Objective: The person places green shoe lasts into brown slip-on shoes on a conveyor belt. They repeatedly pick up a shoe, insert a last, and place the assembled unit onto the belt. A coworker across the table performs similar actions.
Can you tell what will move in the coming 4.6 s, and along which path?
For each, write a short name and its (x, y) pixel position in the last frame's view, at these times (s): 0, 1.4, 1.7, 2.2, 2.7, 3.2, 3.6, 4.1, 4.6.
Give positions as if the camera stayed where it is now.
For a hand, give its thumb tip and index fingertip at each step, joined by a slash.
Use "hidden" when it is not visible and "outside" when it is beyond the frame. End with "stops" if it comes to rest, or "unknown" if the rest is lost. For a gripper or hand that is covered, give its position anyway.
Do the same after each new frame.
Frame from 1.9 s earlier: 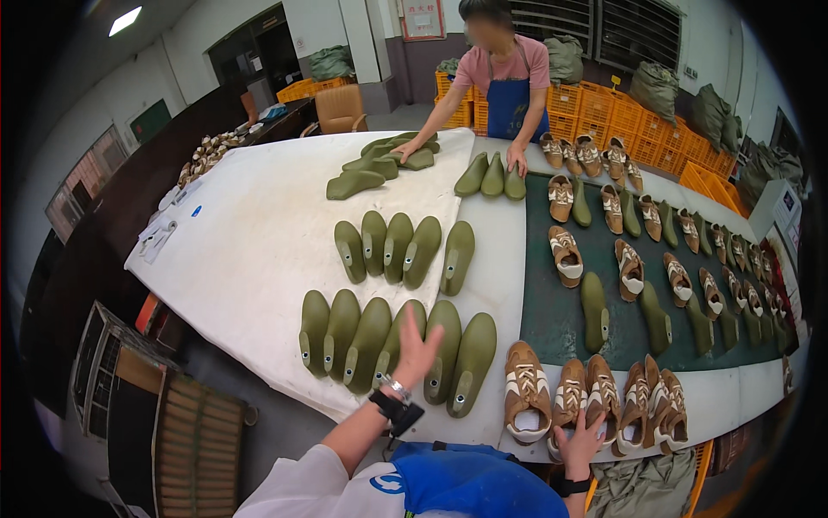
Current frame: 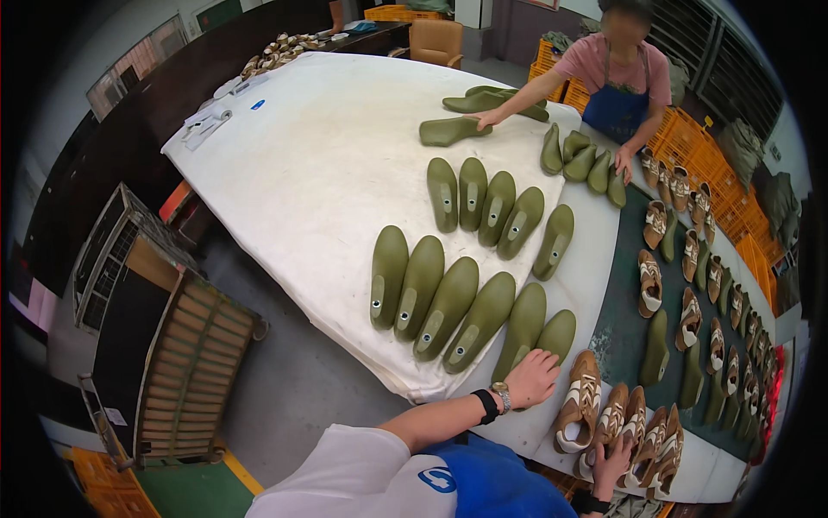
green shoe last: (554, 342) (554, 342) (554, 342) (554, 342) (554, 342) (554, 342) (554, 342) (554, 342) (556, 362)
left hand: (553, 385)/(557, 369) outside outside outside outside outside (598, 419)/(603, 397) (516, 359)/(520, 335) (521, 358)/(522, 342)
right hand: (598, 449)/(622, 434) (527, 492)/(529, 488) (526, 505)/(527, 502) (537, 493)/(538, 490) (530, 492)/(532, 486) (530, 492)/(532, 487) (538, 499)/(536, 501) (575, 412)/(570, 394) (525, 400)/(531, 387)

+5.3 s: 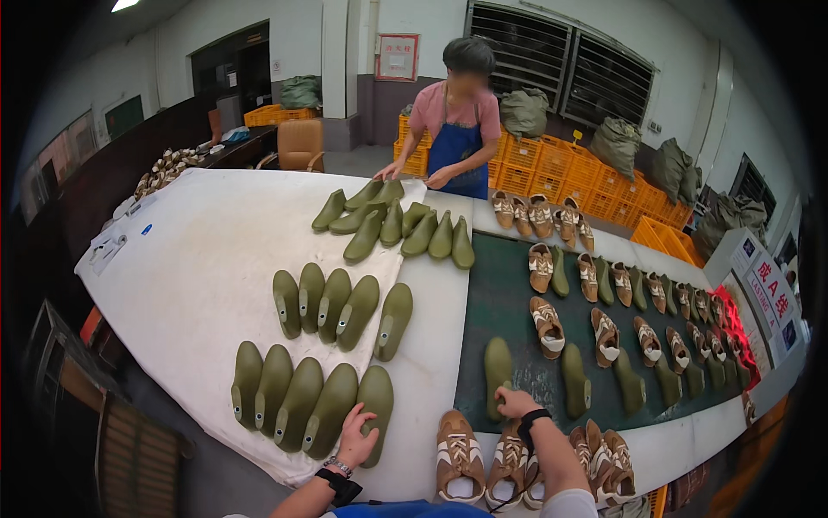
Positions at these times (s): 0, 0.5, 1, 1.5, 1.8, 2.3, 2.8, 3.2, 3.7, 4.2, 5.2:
green shoe last: (498, 376) (497, 372) (520, 377) stops
brown shoe with white stripes: (459, 456) (459, 456) (459, 456) (465, 465) (519, 338) (483, 323) (503, 330) stops
brown shoe with white stripes: (507, 466) (507, 466) (507, 466) (507, 466) (507, 466) (507, 466) (507, 466) (507, 466) (449, 468) (424, 463) (424, 463)
brown shoe with white stripes: (536, 482) (536, 482) (536, 482) (536, 482) (536, 482) (536, 482) (536, 482) (536, 482) (493, 460) (491, 448) (491, 448)
brown shoe with white stripes: (581, 456) (581, 456) (581, 456) (581, 456) (581, 456) (581, 456) (581, 456) (572, 464) (527, 465) stops
brown shoe with white stripes: (600, 460) (600, 460) (600, 460) (600, 460) (600, 460) (600, 460) (600, 460) (600, 460) (600, 460) (561, 459) (553, 462)
brown shoe with white stripes: (620, 466) (620, 466) (620, 466) (620, 466) (620, 466) (620, 466) (614, 460) (582, 466) stops
left hand: (376, 431)/(373, 418) (368, 429)/(366, 415) (368, 429)/(366, 416) (369, 431)/(368, 417) (369, 432)/(368, 418) (368, 436)/(367, 421) (359, 426)/(360, 412) stops
right hand: (498, 408)/(498, 396) (494, 399)/(492, 397) (498, 474)/(496, 472) (472, 498)/(473, 480) (518, 363)/(521, 353) (488, 354)/(489, 330) (624, 446)/(627, 435) (538, 486)/(566, 468) (497, 483)/(511, 465) (563, 479)/(569, 469) (465, 481)/(476, 458)

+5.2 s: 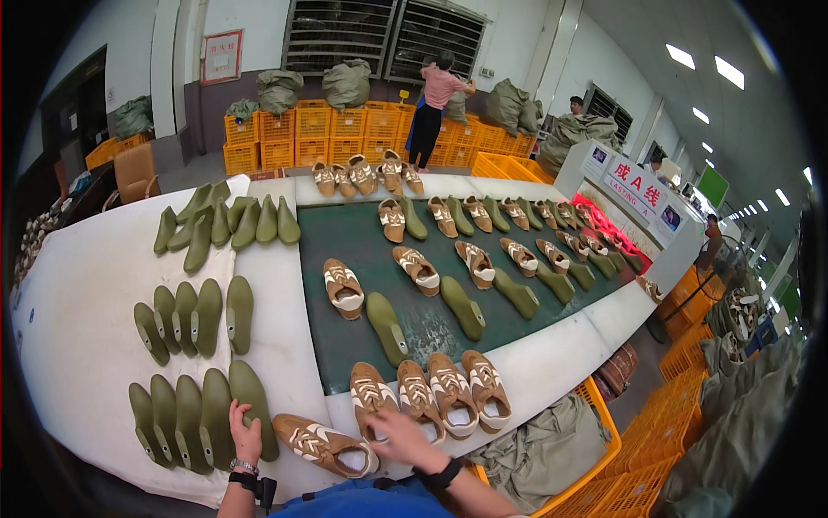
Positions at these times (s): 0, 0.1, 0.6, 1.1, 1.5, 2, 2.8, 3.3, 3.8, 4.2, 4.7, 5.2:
left hand: (255, 423)/(249, 410) (256, 423)/(249, 409) (262, 422)/(254, 409) (258, 422)/(253, 409) (251, 420)/(244, 403) (240, 418)/(234, 401) (237, 419)/(230, 403) (241, 420)/(233, 402) (241, 418)/(235, 401) (242, 418)/(235, 401) (245, 423)/(241, 409) (248, 424)/(244, 410)
right hand: (373, 445)/(370, 419) (355, 459)/(353, 435) (362, 448)/(359, 435) (365, 442)/(362, 434) (352, 462)/(352, 441) (348, 457)/(348, 449) (346, 460)/(346, 451) (345, 457)/(344, 451) (341, 458)/(341, 447) (339, 459)/(341, 446) (348, 465)/(346, 447) (351, 466)/(348, 447)

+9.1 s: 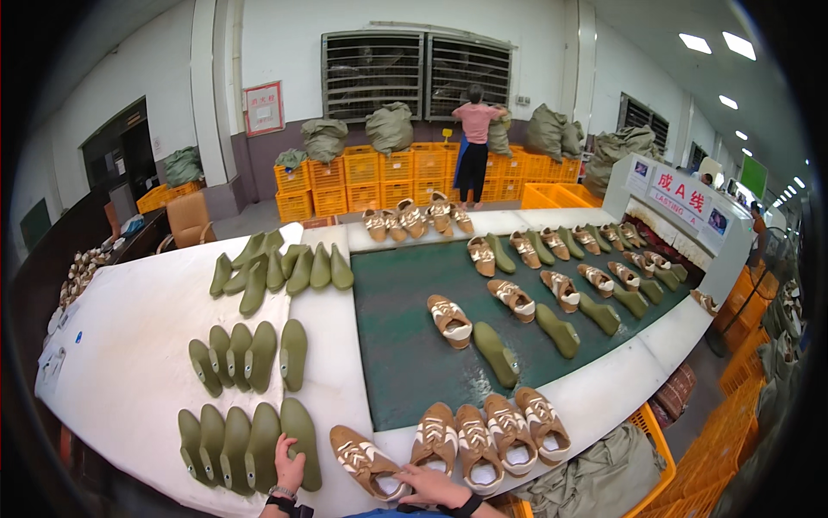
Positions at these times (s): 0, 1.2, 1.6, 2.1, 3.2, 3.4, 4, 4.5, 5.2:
right hand: (399, 498)/(397, 477) outside unknown

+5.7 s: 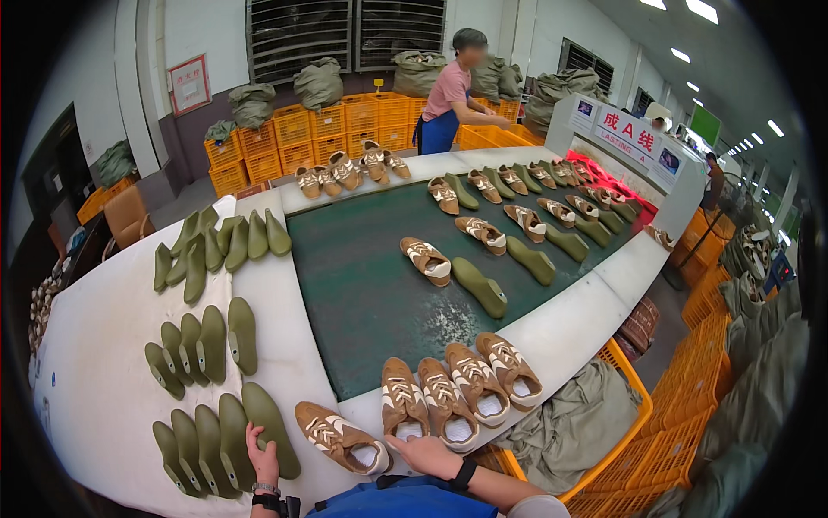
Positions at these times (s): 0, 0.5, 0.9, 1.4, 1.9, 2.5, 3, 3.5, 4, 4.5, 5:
green shoe last: (272, 429) (272, 429) (272, 429) (272, 429) (272, 429) (272, 429) (271, 429) (373, 301) (396, 289) (394, 296) (394, 296)
brown shoe with white sole: hidden (454, 143) (454, 143) (341, 354) (325, 300) (209, 443) (194, 457) (235, 419) (256, 391) (259, 387) (285, 365)
left hand: (271, 445)/(263, 431) (272, 446)/(264, 432) (276, 446)/(267, 432) (278, 448)/(268, 434) (280, 444)/(266, 430) (221, 460)/(220, 441) (220, 479)/(205, 461) (239, 455)/(229, 433) (260, 446)/(252, 433) (263, 421)/(254, 399) (275, 378)/(289, 366)
right hand: (407, 451)/(387, 435) (407, 453)/(389, 435) (399, 400)/(385, 383) (340, 366)/(341, 346) (348, 320)/(340, 298) (281, 437)/(256, 418) (285, 452)/(280, 440) (381, 311)/(382, 304) (405, 318)/(404, 318) (394, 334)/(388, 329) (320, 398)/(307, 378)

